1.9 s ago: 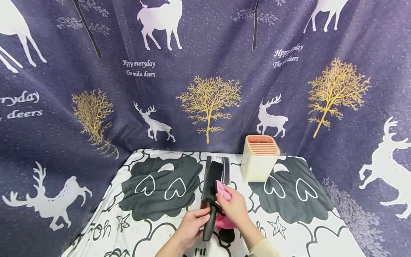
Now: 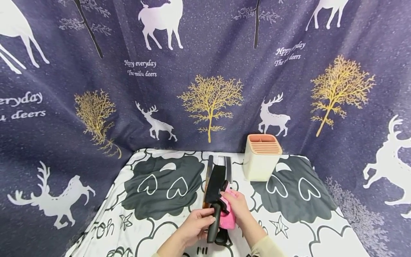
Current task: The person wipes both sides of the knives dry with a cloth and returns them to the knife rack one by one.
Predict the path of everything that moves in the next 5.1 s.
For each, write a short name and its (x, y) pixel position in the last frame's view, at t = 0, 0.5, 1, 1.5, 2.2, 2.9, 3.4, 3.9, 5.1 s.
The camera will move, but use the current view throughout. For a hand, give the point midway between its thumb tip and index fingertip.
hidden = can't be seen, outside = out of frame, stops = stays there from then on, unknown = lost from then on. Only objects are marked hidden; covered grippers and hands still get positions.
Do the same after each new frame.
black cleaver with black handle: (215, 198) (216, 198) (209, 200) (206, 196) (202, 195) (202, 194) (203, 191) (198, 181) (211, 126)
pink cloth with black trim: (227, 213) (229, 210) (244, 203) (282, 203) (289, 206) (291, 207) (292, 206) (279, 202) (279, 202)
left hand: (215, 216) (215, 217) (209, 215) (206, 211) (204, 209) (201, 211) (199, 206) (193, 194) (197, 128)
right hand: (220, 195) (223, 189) (245, 180) (280, 180) (278, 197) (279, 198) (278, 198) (271, 172) (257, 158)

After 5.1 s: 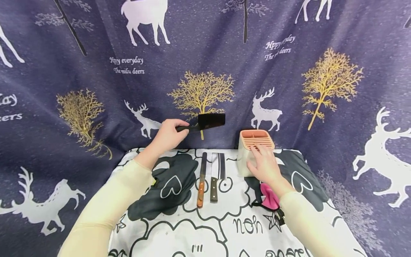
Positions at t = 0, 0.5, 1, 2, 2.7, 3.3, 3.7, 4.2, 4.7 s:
black cleaver with black handle: (202, 124) (218, 103) (237, 109) (248, 119) (247, 134) (250, 135) (253, 133) (250, 133) (249, 134)
left hand: (187, 127) (203, 98) (226, 87) (247, 96) (247, 114) (251, 119) (255, 120) (249, 129) (225, 145)

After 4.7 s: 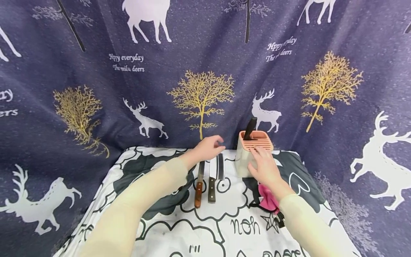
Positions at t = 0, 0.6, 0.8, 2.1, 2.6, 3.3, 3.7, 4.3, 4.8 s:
pink cloth with black trim: (269, 201) (269, 201) (274, 204) (279, 204) (280, 204) (280, 204) (281, 205) (285, 202) (285, 202)
long knife with orange-brown wooden handle: (200, 180) (200, 180) (200, 180) (190, 183) (188, 184) (185, 183) (183, 184) (182, 186) (180, 189)
left hand: (224, 145) (202, 176) (198, 181) (198, 190) (197, 191) (196, 190) (199, 191) stops
right hand: (250, 156) (255, 176) (261, 185) (266, 196) (266, 197) (266, 196) (276, 198) (290, 204) (290, 203)

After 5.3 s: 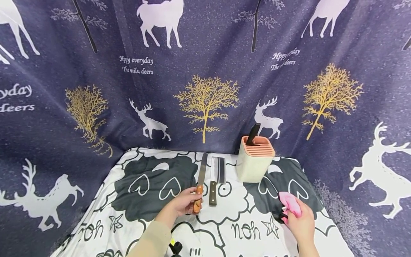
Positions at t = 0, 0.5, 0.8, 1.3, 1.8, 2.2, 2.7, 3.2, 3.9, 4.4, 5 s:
pink cloth with black trim: (290, 206) (258, 190) (229, 185) (209, 186) (207, 188) (207, 185) (208, 181) (214, 175) (225, 170) (237, 175) (219, 186)
long knife with orange-brown wooden handle: (201, 182) (202, 185) (207, 188) (210, 190) (210, 190) (211, 191) (210, 193) (212, 197) (215, 203) (210, 207) (205, 197)
left hand: (201, 195) (202, 201) (208, 205) (211, 207) (213, 210) (212, 209) (211, 210) (213, 215) (212, 225) (207, 229) (206, 214)
right hand: (293, 206) (259, 186) (230, 184) (210, 190) (206, 191) (207, 187) (208, 182) (214, 175) (225, 169) (236, 170) (219, 183)

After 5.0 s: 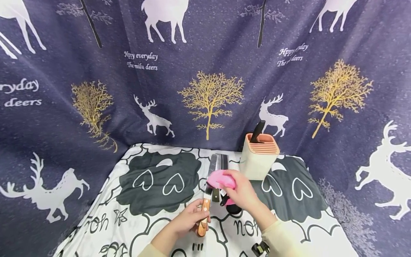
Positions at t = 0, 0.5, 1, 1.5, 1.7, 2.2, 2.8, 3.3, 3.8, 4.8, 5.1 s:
pink cloth with black trim: (222, 183) (210, 189) (210, 187) (214, 183) (217, 181) (223, 177) (235, 171) (238, 183) (226, 190) (221, 196) (221, 192)
long knife with orange-brown wooden handle: (208, 193) (209, 194) (210, 194) (212, 198) (213, 200) (216, 205) (220, 212) (214, 201) (209, 197) (218, 201) (217, 203)
left hand: (209, 211) (211, 211) (212, 212) (212, 217) (213, 220) (215, 226) (218, 232) (214, 223) (212, 215) (220, 222) (218, 224)
right hand: (222, 180) (207, 190) (208, 189) (212, 184) (215, 181) (222, 175) (233, 169) (237, 178) (223, 188) (216, 199) (217, 194)

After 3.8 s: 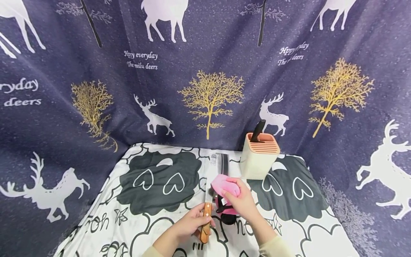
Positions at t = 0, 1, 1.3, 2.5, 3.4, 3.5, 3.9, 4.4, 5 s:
pink cloth with black trim: (226, 189) (221, 196) (221, 191) (230, 169) (233, 178) (229, 182) (217, 187) (214, 184) (207, 192)
long knife with orange-brown wooden handle: (209, 196) (218, 201) (217, 202) (217, 209) (213, 188) (214, 186) (217, 178) (214, 174) (211, 175)
left hand: (212, 215) (220, 222) (218, 223) (217, 230) (208, 203) (210, 200) (213, 193) (213, 189) (209, 185)
right hand: (223, 187) (217, 198) (217, 194) (229, 167) (233, 176) (230, 183) (218, 188) (211, 185) (206, 196)

